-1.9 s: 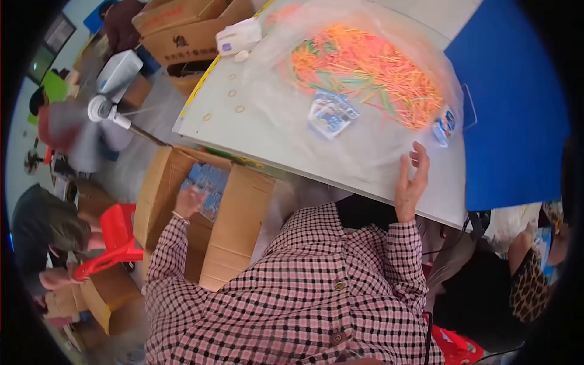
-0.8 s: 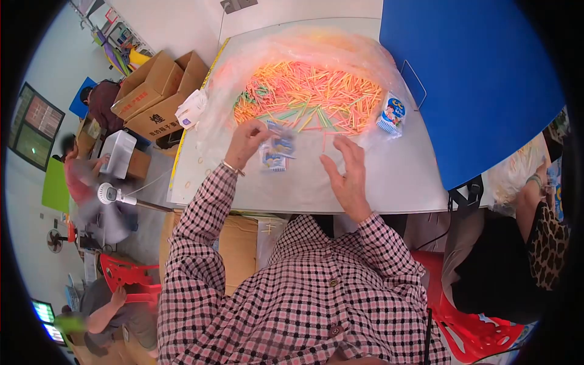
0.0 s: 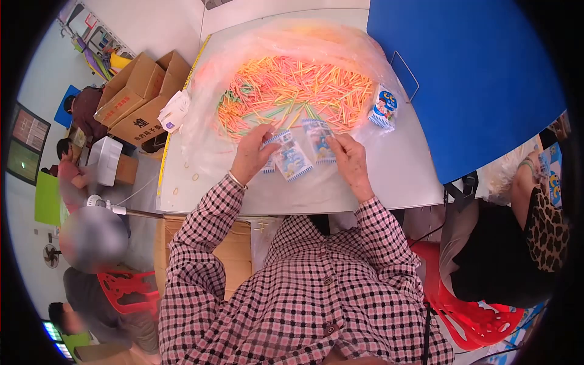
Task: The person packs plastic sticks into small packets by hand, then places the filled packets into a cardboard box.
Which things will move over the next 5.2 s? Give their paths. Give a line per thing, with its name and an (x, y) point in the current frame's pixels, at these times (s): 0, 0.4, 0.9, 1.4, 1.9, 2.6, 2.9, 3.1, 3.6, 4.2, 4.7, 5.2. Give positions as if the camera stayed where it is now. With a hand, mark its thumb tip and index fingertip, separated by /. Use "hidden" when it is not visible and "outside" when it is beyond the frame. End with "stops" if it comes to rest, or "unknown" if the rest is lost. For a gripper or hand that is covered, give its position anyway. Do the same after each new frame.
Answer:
small blue and white packet: (319, 140) (315, 166) (315, 157) (314, 160) (315, 159) (353, 125) (351, 113) (337, 112) (341, 127) (327, 146) (331, 151) (347, 142)
bunch of yellow and orange sticks: hidden hidden hidden hidden hidden (299, 119) (327, 146) (325, 150) (300, 113) (308, 97) (326, 130) hidden
left hand: (278, 143)/(275, 125) (306, 152)/(306, 144) (286, 108)/(288, 99) (288, 88)/(293, 78) (284, 78)/(283, 72) (308, 109)/(313, 117) (337, 142)/(339, 150) (341, 141)/(340, 150) (308, 104)/(312, 112) (315, 89)/(327, 102) (325, 120)/(335, 119) (326, 129)/(333, 118)
right hand: (327, 142)/(328, 141) (318, 155)/(318, 153) (323, 156)/(323, 157) (321, 158)/(324, 160) (322, 157)/(327, 162) (356, 126)/(347, 124) (356, 117)/(346, 112) (343, 114)/(333, 114) (352, 126)/(344, 122) (336, 144)/(328, 143) (339, 147)/(332, 146) (349, 145)/(343, 139)

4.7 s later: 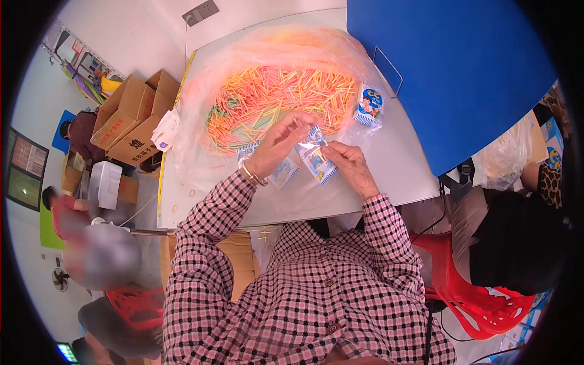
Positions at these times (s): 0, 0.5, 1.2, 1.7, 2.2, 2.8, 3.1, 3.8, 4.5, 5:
small blue and white packet: (316, 156) (331, 145) (327, 155) (329, 154) (329, 155) (327, 156) (324, 159) stops
few green and yellow sticks: hidden hidden hidden hidden hidden (299, 107) (306, 103) (305, 112) (304, 123) (312, 136)
left hand: (305, 127)/(316, 125) (308, 135)/(314, 123) (296, 156)/(302, 152) (274, 116)/(271, 110) (274, 118)/(272, 112) (298, 108)/(298, 93) (307, 110)/(302, 90) (308, 125)/(303, 105) (310, 135)/(305, 118) (307, 139)/(310, 122)
right hand: (324, 152)/(318, 151) (333, 148)/(327, 143) (331, 157)/(326, 153) (332, 156)/(328, 152) (332, 158)/(328, 152) (329, 158)/(324, 158) (329, 161)/(323, 161) (326, 160)/(318, 163) stops

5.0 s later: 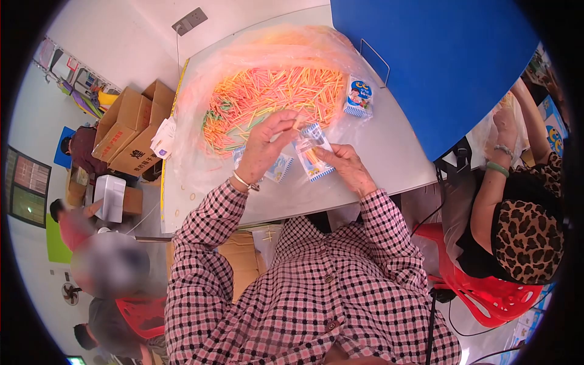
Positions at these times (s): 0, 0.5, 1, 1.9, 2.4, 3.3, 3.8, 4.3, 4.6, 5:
small blue and white packet: (314, 152) (309, 135) (310, 128) (309, 132) (332, 130) (371, 140) stops
small blue and white packet: (278, 166) (278, 166) (278, 166) (278, 166) (278, 166) (286, 152) (294, 160) (302, 154) (298, 175) (299, 174)
left hand: (295, 134)/(297, 117) (301, 124)/(304, 111) (307, 126)/(306, 109) (308, 133)/(304, 111) (288, 140)/(288, 118) (280, 145)/(281, 142) (285, 146)/(285, 143) (268, 128)/(273, 115) (266, 120)/(280, 111) (293, 112)/(306, 99)
right hand: (317, 150)/(309, 154) (319, 129)/(307, 134) (320, 129)/(311, 129) (314, 139)/(308, 137) (338, 137)/(332, 135) (295, 154)/(294, 145) (299, 157)/(300, 156) (310, 156)/(313, 160) (307, 171)/(313, 170) (307, 171)/(313, 171)

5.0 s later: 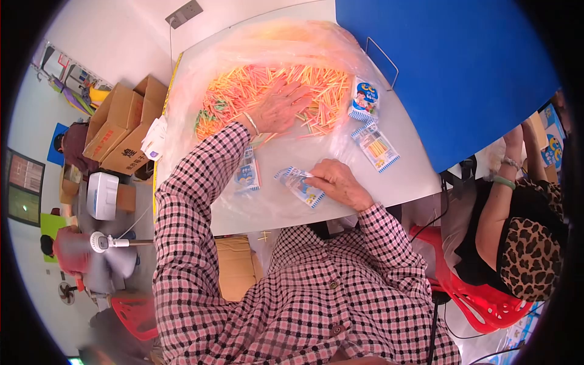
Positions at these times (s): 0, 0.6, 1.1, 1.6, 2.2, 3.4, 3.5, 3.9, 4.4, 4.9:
small blue and white packet: (301, 186) (301, 186) (302, 184) (318, 107) (282, 98) (270, 125) (268, 121) (272, 113) (311, 104) (316, 103)
bunch of mixed-color sticks: hidden hidden hidden (276, 141) (286, 145) (281, 152) (281, 153) (277, 142) (274, 120) (281, 104)
left hand: (293, 114)/(308, 101) (309, 102)/(312, 88) (292, 107)/(291, 94) (292, 128)/(296, 135) (298, 132)/(303, 140) (285, 120)/(296, 126) (286, 123)/(298, 128) (282, 115)/(294, 115) (280, 108)/(289, 107) (295, 106)/(299, 110)
right hand: (309, 182)/(315, 181) (309, 182)/(314, 182) (310, 182)/(311, 178) (320, 111)/(313, 104) (285, 103)/(280, 104) (284, 120)/(281, 111) (280, 119)/(279, 111) (280, 110)/(278, 107) (317, 106)/(308, 100) (315, 110)/(305, 102)

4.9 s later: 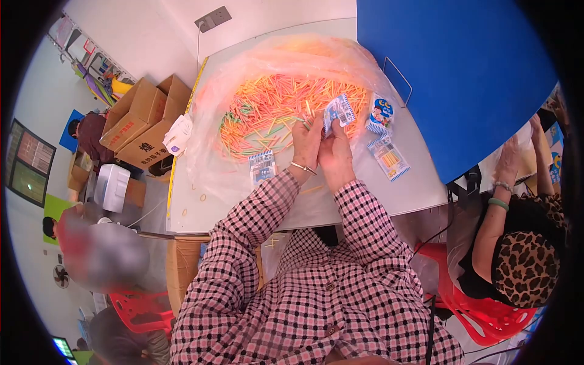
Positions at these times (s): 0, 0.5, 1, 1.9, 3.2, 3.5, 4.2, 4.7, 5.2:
small blue and white packet: (338, 114) (341, 109) (316, 118) (314, 146) (317, 164) (320, 165) (322, 151) (366, 135) (367, 138)
bunch of mixed-color sticks: (308, 111) (308, 116) (290, 118) (286, 126) (292, 128) (299, 136) hidden hidden hidden
left hand: (319, 114)/(323, 118) (319, 111)/(327, 122) (283, 99)/(293, 103) (277, 105)/(292, 109) (296, 118)/(307, 132) (308, 132)/(322, 135) (316, 141)/(323, 128) (312, 176)/(317, 164) (318, 161)/(315, 158)
right hand: (336, 120)/(328, 112) (335, 117)/(329, 111) (326, 119)/(320, 114) (314, 142)/(312, 147) (319, 161)/(313, 159) (321, 160)/(314, 159) (331, 146)/(321, 145) (366, 140)/(359, 141) (366, 142)/(361, 140)

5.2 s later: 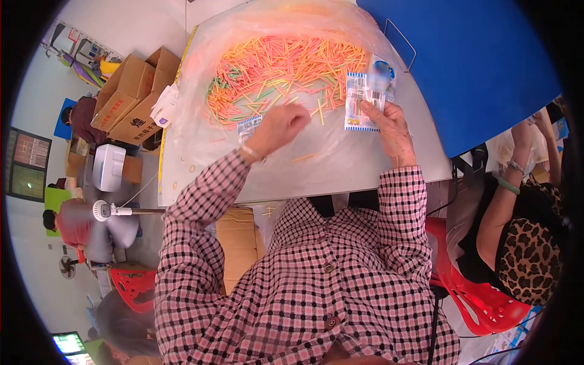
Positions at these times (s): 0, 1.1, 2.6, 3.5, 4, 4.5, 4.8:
small blue and white packet: (364, 101) (358, 112) (325, 131) (316, 152) (314, 151) (317, 147) (321, 139)
few yellow and orange sticks: hidden hidden (300, 98) (285, 113) (294, 124) hidden hidden
left hand: (309, 126)/(307, 122) (302, 95)/(307, 84) (298, 96)/(291, 82) (282, 110)/(277, 101) (289, 124)/(284, 109) (296, 121)/(301, 120) (288, 100)/(288, 97)
right hand: (364, 105)/(357, 103) (358, 114)/(351, 112) (327, 134)/(321, 125) (321, 149)/(318, 146) (323, 147)/(317, 144) (325, 143)/(319, 140) (328, 136)/(322, 134)

